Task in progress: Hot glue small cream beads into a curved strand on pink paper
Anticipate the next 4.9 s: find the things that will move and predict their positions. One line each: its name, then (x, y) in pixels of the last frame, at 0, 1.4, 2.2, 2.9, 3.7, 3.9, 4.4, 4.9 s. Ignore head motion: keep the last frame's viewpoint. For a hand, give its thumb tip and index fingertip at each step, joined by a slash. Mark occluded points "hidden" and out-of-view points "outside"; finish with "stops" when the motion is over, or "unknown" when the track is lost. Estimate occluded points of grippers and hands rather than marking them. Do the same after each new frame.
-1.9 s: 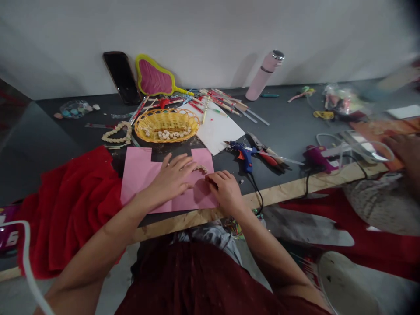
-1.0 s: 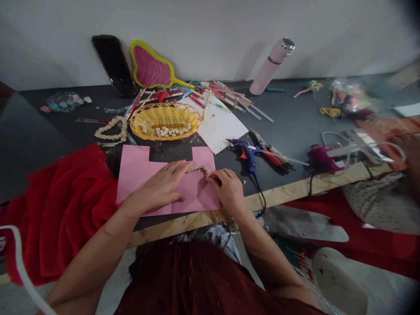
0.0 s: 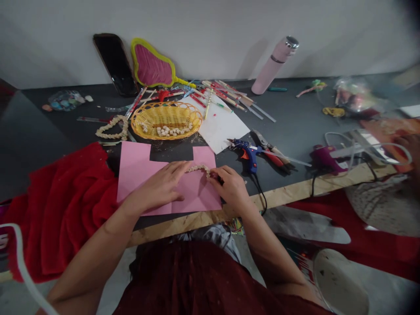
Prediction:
small cream bead: hidden hidden hidden hidden hidden hidden (190, 169) (206, 176)
left hand: (181, 192)/(195, 165) (187, 171)/(188, 167) (188, 169)/(187, 171) (202, 178)/(202, 175) (204, 177)/(204, 176) (204, 178)/(205, 179) (191, 172)/(187, 166) (209, 178)/(208, 175)
right hand: (210, 177)/(208, 175) (212, 171)/(207, 167) (210, 172)/(205, 169) (218, 175)/(205, 169) (219, 174)/(206, 168) (231, 170)/(221, 162) (247, 160)/(253, 159) (254, 160)/(256, 157)

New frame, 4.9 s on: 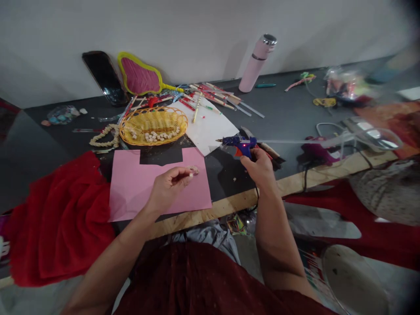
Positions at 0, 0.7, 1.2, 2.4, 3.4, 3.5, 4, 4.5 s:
blue hot glue gun: (242, 144) (235, 167) (230, 170) (232, 171) (232, 172) (232, 171) (235, 136) (228, 135)
small cream bead: (191, 175) (195, 170) (194, 167) (195, 169) (194, 168) (194, 168) (196, 171) (198, 175)
left hand: (193, 178)/(193, 174) (196, 168)/(194, 165) (195, 169)/(193, 166) (195, 171)/(192, 168) (195, 170)/(188, 168) (195, 170)/(187, 168) (195, 173)/(191, 171) (194, 179)/(195, 178)
right hand: (241, 157)/(243, 154) (234, 176)/(227, 176) (230, 179)/(225, 180) (230, 181)/(226, 182) (230, 181)/(226, 183) (230, 181)/(226, 183) (236, 130)/(230, 146) (228, 144)/(231, 148)

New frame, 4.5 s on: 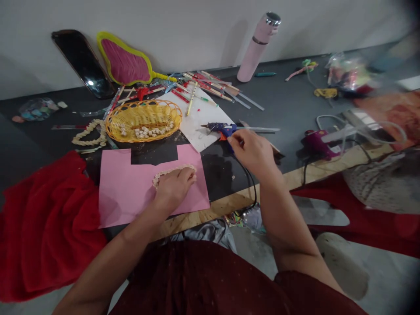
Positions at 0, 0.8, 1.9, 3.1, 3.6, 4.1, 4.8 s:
left hand: (191, 178)/(192, 177) (187, 184)/(190, 184) (183, 215)/(188, 204) (190, 170)/(198, 173) stops
right hand: (227, 141)/(230, 145) (202, 180)/(203, 183) (196, 177)/(198, 179) (199, 179)/(199, 179) (198, 177)/(199, 179) (198, 178)/(198, 179) (201, 178)/(197, 176)

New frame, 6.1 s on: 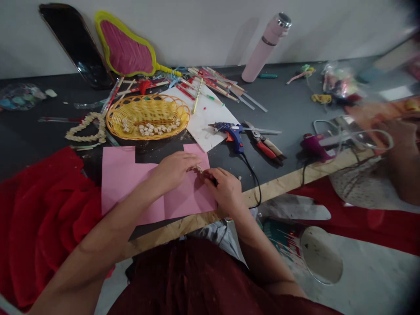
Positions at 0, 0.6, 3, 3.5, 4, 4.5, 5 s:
blue hot glue gun: (234, 132) (234, 132) (234, 132) (233, 132) (242, 126) (261, 180) (239, 203)
small cream bead: hidden hidden hidden (171, 225) (169, 218) (189, 197) (189, 195)
left hand: (187, 164)/(202, 163) (164, 178)/(176, 169) (182, 229)/(178, 220) (175, 229)/(172, 223) (170, 224)/(168, 215) (193, 203)/(186, 194) (193, 199)/(188, 193)
right hand: (206, 178)/(203, 176) (208, 181)/(203, 177) (181, 232)/(167, 232) (238, 146)/(240, 141) (241, 138)/(242, 138) (251, 193)/(239, 190) (239, 214)/(227, 219)

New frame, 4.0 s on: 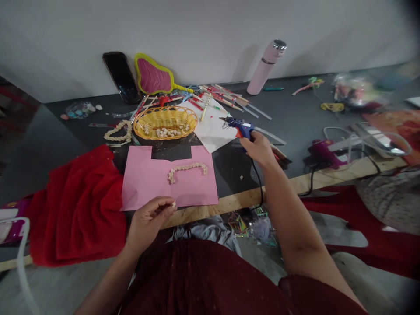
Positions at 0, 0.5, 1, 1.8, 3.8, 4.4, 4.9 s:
blue hot glue gun: (243, 129) (252, 170) (234, 191) (235, 195) (241, 141) stops
small cream bead: (174, 204) (191, 186) (192, 184) (195, 186) (173, 187) (200, 183) (197, 187)
left hand: (174, 208)/(173, 202) (194, 189)/(190, 184) (194, 187)/(191, 184) (199, 191)/(196, 186) (173, 189)/(173, 188) (198, 184)/(198, 184) (196, 188)/(196, 188)
right hand: (242, 140)/(244, 141) (244, 182)/(236, 183) (233, 201)/(226, 210) (235, 205)/(226, 214) (246, 132)/(234, 153) (225, 159)/(222, 155) (212, 169)/(201, 162)

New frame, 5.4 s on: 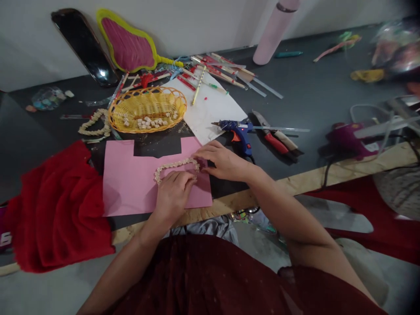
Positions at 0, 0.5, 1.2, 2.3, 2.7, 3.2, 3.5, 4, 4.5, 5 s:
left hand: (193, 178)/(194, 180) (196, 175)/(195, 178) (195, 176)/(196, 174) (190, 188)/(197, 174) (192, 187)/(197, 174) (191, 188)/(198, 175) (186, 166)/(196, 162) (195, 164)/(200, 169) stops
right hand: (203, 167)/(191, 161) (203, 166)/(192, 163) (203, 164)/(192, 163) (206, 161)/(192, 161) (204, 163)/(191, 162) (204, 164)/(191, 161) (209, 160)/(198, 156) (193, 176)/(205, 179) (195, 174)/(202, 179) (195, 175)/(202, 178)

